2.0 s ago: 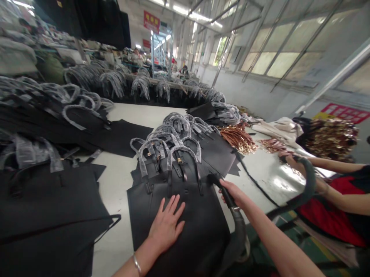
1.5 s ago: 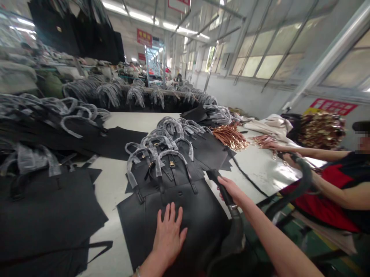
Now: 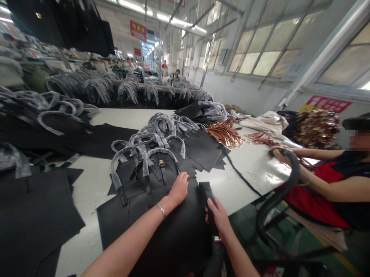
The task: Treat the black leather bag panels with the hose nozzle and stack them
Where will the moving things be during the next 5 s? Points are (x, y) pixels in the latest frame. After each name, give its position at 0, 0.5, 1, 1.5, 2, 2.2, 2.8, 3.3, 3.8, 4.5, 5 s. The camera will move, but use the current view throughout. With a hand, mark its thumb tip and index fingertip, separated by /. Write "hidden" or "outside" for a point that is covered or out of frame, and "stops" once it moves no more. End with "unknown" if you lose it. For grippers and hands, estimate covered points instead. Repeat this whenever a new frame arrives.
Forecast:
black hose nozzle: (209, 203) (206, 187) (201, 184) (187, 187) (153, 199) (150, 219) (160, 211) (161, 210) (161, 209) (163, 211) (171, 218)
black leather bag panel with handle and buckle strap: (171, 229) (170, 227) (169, 228) (164, 224) (158, 229) (161, 237) (162, 238) (163, 229) (163, 231) (166, 232) (166, 244)
left hand: (184, 183)/(189, 178) (146, 227)/(151, 211) (147, 227)/(151, 210) (146, 229)/(149, 213) (142, 234)/(146, 224) (140, 239)/(144, 231) (140, 234)/(145, 226) (129, 207)/(131, 206) (128, 205)/(131, 202) (131, 211)/(133, 209) (127, 211)/(124, 216)
right hand: (208, 198)/(207, 194) (202, 178)/(203, 183) (197, 178)/(198, 182) (181, 182)/(181, 184) (146, 198)/(148, 197) (138, 216)/(142, 216) (150, 217)/(160, 199) (154, 222)/(166, 201) (155, 224)/(166, 201) (158, 226)/(168, 202) (166, 233)/(173, 208)

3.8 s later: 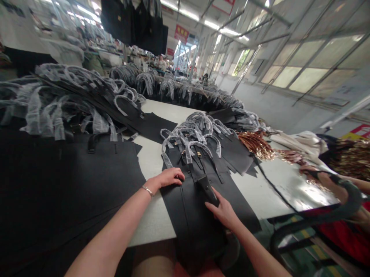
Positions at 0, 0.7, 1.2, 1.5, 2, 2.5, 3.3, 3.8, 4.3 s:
black hose nozzle: (210, 193) (212, 195) (219, 203) (217, 202) (206, 201) (197, 196) (199, 193) (183, 193) (175, 192)
black leather bag panel with handle and buckle strap: (208, 212) (210, 214) (215, 222) (211, 219) (213, 222) (212, 220) (210, 217) (206, 215) (204, 213)
left hand: (182, 182)/(183, 181) (185, 188)/(184, 187) (186, 186)/(182, 190) (165, 168)/(165, 171) (196, 223)/(200, 215) (199, 224)/(200, 216) (199, 224)/(199, 217) (199, 226)/(199, 220) (200, 225)/(199, 221)
right hand: (208, 203)/(212, 188) (211, 205)/(214, 190) (219, 212)/(219, 196) (218, 212)/(219, 196) (201, 202)/(203, 204) (190, 199)/(194, 200) (194, 194)/(198, 194) (175, 195)/(181, 196) (165, 192)/(173, 194)

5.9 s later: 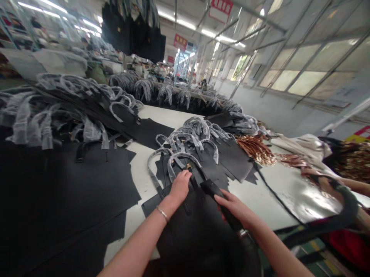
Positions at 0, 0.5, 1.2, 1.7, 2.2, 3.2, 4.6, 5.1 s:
black hose nozzle: (218, 198) (221, 198) (224, 225) (231, 225) (226, 228) (278, 255) (268, 251) (266, 244)
black leather bag panel with handle and buckle strap: (197, 227) (193, 216) (207, 244) (205, 243) (206, 242) (199, 216) (188, 214) (185, 218)
left hand: (187, 181)/(193, 179) (190, 177)/(191, 176) (202, 214)/(203, 211) (204, 220)/(205, 218) (204, 225)/(205, 218) (202, 195)/(203, 186) (224, 209)/(226, 205) (222, 218)/(226, 213)
right hand: (215, 195)/(212, 192) (218, 199)/(215, 189) (225, 227)/(213, 214) (231, 229)/(222, 214) (229, 235)/(219, 218) (278, 250)/(269, 244) (266, 243)/(260, 245) (269, 237)/(265, 241)

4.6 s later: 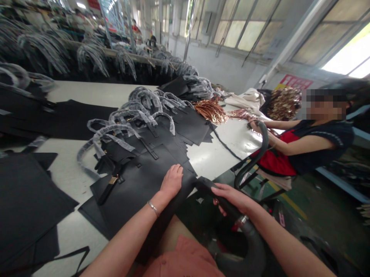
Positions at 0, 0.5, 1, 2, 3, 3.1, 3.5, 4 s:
black hose nozzle: (213, 192) (211, 188) (212, 179) (216, 191) (213, 193) (211, 193) (216, 184) (217, 179)
left hand: (181, 174)/(183, 170) (180, 183)/(183, 178) (181, 180)/(184, 178) (186, 167)/(188, 168) (180, 172)/(178, 163) (180, 173)/(179, 163) (180, 173)/(180, 164) (188, 173)/(190, 173)
right hand: (211, 188)/(209, 190) (212, 182)/(211, 186) (209, 174)/(208, 176) (216, 187)/(211, 183) (213, 188)/(211, 191) (210, 187)/(208, 191) (212, 178)/(212, 182) (215, 173)/(213, 175)

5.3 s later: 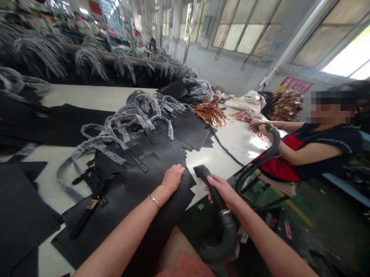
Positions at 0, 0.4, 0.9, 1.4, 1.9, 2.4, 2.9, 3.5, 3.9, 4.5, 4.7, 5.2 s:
black hose nozzle: (210, 184) (211, 185) (206, 179) (199, 173) (201, 169) (190, 165) (159, 165) (146, 155) (148, 170) (213, 175) (228, 180) (208, 190)
black leather bag panel with handle and buckle strap: (138, 212) (138, 210) (139, 207) (141, 208) (141, 209) (139, 214) (132, 214) (128, 213) (131, 218) (127, 224) (121, 242) (153, 226)
left hand: (183, 172)/(184, 174) (186, 166)/(186, 169) (186, 163)/(187, 165) (177, 167)/(180, 168) (175, 168)/(179, 167) (176, 177)/(181, 170) (149, 185)/(147, 176) (135, 184)/(135, 175) (130, 182)/(128, 172) (101, 156)/(106, 172) (43, 141)/(72, 170) (104, 182)/(101, 180)
right hand: (208, 178)/(206, 179) (211, 181)/(208, 179) (205, 175)/(204, 173) (196, 169)/(196, 172) (199, 164)/(198, 167) (185, 159)/(186, 161) (153, 159)/(153, 161) (140, 152)/(141, 150) (144, 167)/(144, 165) (211, 171)/(211, 169) (224, 176)/(223, 173) (204, 190)/(201, 177)

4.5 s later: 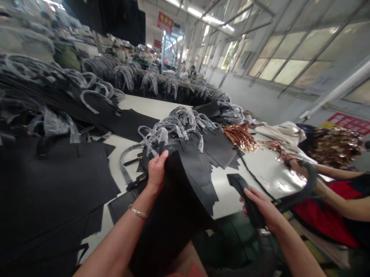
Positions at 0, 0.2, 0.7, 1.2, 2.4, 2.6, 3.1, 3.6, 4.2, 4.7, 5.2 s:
black hose nozzle: (245, 194) (259, 204) (238, 207) (208, 205) (191, 210) (191, 210) (180, 223) (195, 185) (202, 189) (211, 187) (199, 206)
black leather bag panel with handle and buckle strap: (173, 208) (189, 212) (180, 224) (174, 225) (176, 229) (177, 228) (177, 227) (174, 231) (178, 219) (174, 226) (172, 231)
left hand: (167, 152)/(165, 164) (164, 136)/(167, 156) (153, 172)/(150, 170) (175, 211)/(177, 202) (171, 222)/(172, 224) (173, 224)/(173, 228) (173, 240)/(172, 245) (167, 196)/(167, 198) (184, 176)/(185, 174) (174, 185)/(182, 187) (178, 183)/(180, 184)
right hand: (243, 190)/(241, 188) (256, 198)/(254, 196) (235, 204)/(231, 193) (204, 201)/(200, 194) (187, 206)/(183, 199) (186, 206)/(182, 201) (175, 222)/(171, 208) (192, 185)/(192, 172) (202, 189)/(201, 178) (213, 186)/(211, 175) (205, 212)/(198, 195)

